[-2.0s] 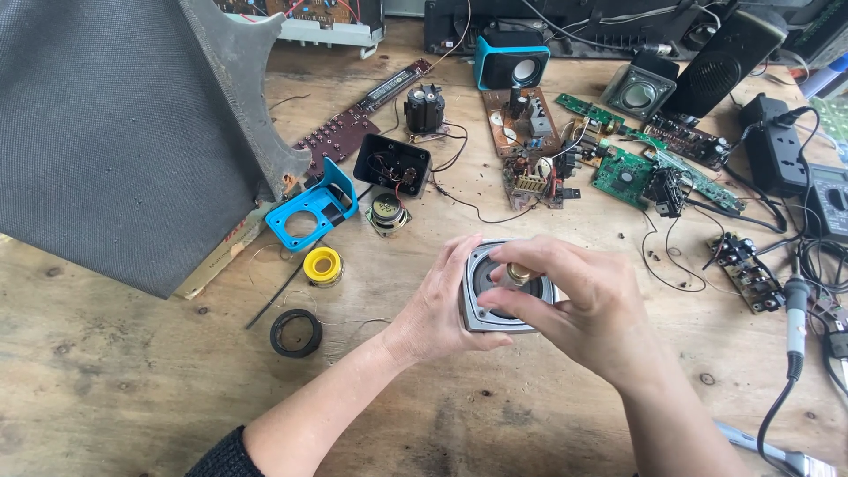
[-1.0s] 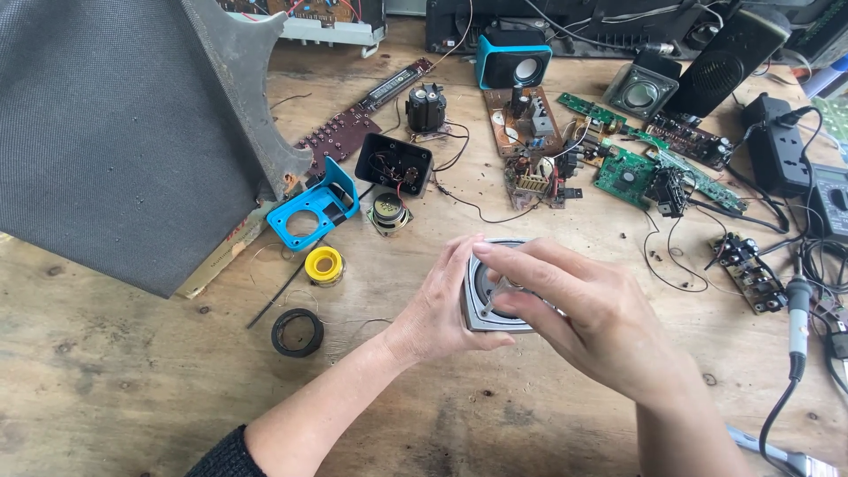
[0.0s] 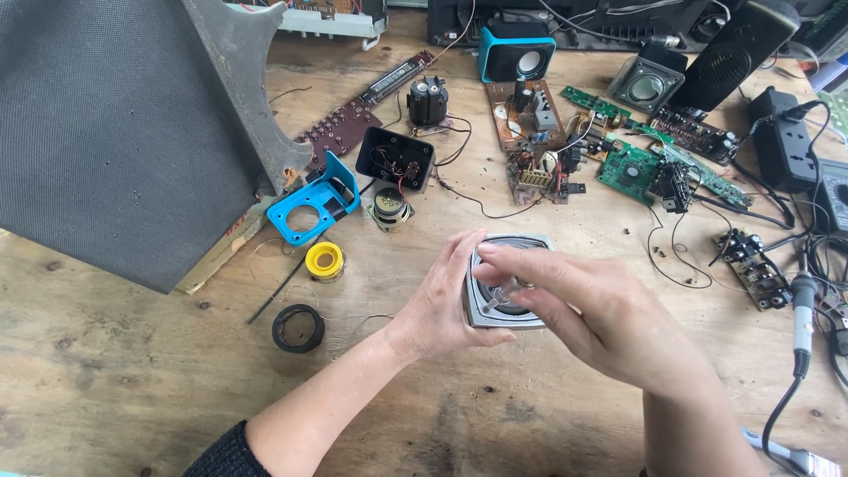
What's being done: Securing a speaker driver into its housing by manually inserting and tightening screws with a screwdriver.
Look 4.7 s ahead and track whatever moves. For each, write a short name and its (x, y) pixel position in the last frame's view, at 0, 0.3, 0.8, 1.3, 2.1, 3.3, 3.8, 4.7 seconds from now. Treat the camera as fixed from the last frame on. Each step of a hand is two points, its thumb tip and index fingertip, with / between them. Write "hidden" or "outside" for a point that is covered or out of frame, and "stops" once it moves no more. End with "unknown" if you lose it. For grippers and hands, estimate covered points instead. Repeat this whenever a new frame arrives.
clear-handled screwdriver with brass cap: (504, 290) (522, 278) (509, 293) (510, 290) (503, 278) (505, 298) (511, 288) (521, 288)
right hand: (524, 298)/(492, 253) (499, 292)/(513, 258) (530, 306)/(487, 261) (507, 299)/(491, 269) (483, 296)/(489, 256) (507, 314)/(479, 259) (482, 312)/(500, 263) (489, 311)/(506, 271)

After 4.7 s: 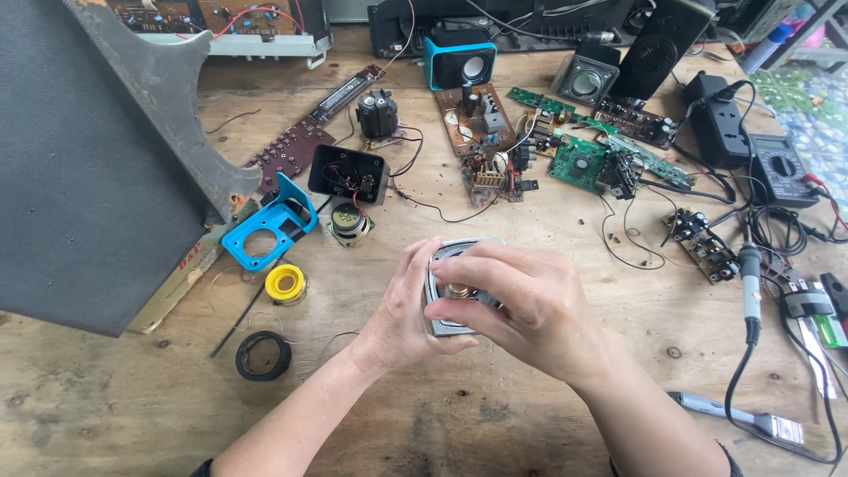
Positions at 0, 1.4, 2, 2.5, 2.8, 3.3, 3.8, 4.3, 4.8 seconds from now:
clear-handled screwdriver with brass cap: (457, 291) hidden hidden hidden (444, 302) (454, 299) (441, 301) (460, 284) (447, 301)
right hand: (430, 318)/(440, 276) (452, 310)/(411, 269) (433, 331)/(422, 300) (419, 317)/(415, 270) (475, 310)/(430, 268) (440, 323)/(444, 283) (462, 304)/(421, 260) (430, 304)/(451, 267) (459, 294)/(442, 264)

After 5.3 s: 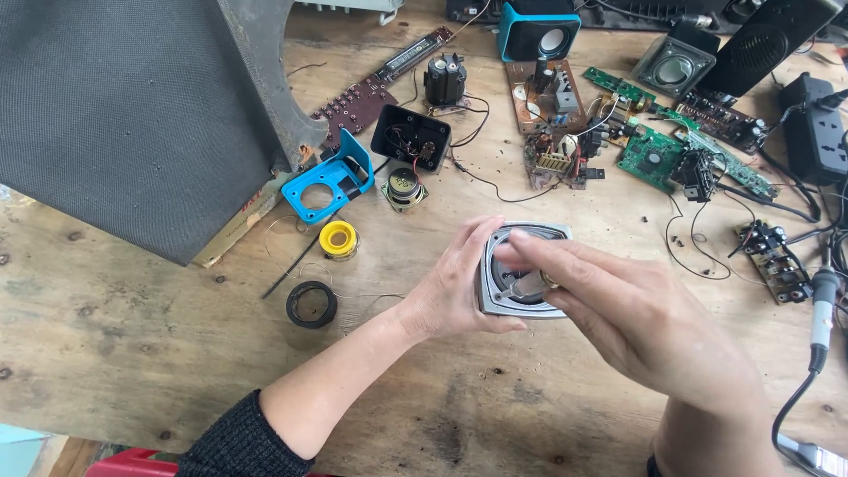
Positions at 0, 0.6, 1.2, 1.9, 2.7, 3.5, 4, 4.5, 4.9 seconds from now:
clear-handled screwdriver with brass cap: (526, 285) (521, 282) (531, 277) (510, 292) (534, 280) (528, 282) (532, 282) (523, 290) (521, 279)
right hand: (555, 296)/(524, 241) (513, 293)/(506, 247) (508, 290)/(519, 255) (522, 294)/(497, 273) (506, 298)/(507, 262) (503, 298)/(507, 261) (508, 301)/(512, 258) (553, 301)/(519, 258) (520, 288)/(508, 231)

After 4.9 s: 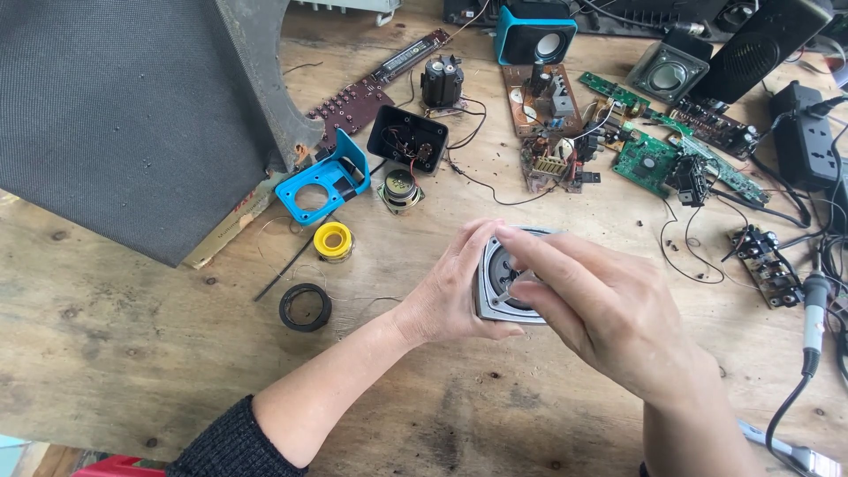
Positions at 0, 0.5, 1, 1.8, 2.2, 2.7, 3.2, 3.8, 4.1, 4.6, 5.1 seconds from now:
clear-handled screwdriver with brass cap: (523, 282) (541, 282) (519, 295) (536, 305) (535, 297) (534, 305) (519, 303) (535, 299) (538, 287) (732, 279) (664, 335)
right hand: (521, 291)/(510, 233) (511, 295)/(525, 261) (533, 305)/(508, 263) (538, 328)/(516, 279) (503, 315)/(539, 281) (494, 338)/(556, 307) (534, 323)/(502, 274) (498, 317)/(517, 276) (493, 301)/(523, 268) (824, 262)/(820, 254) (704, 347)/(701, 351)

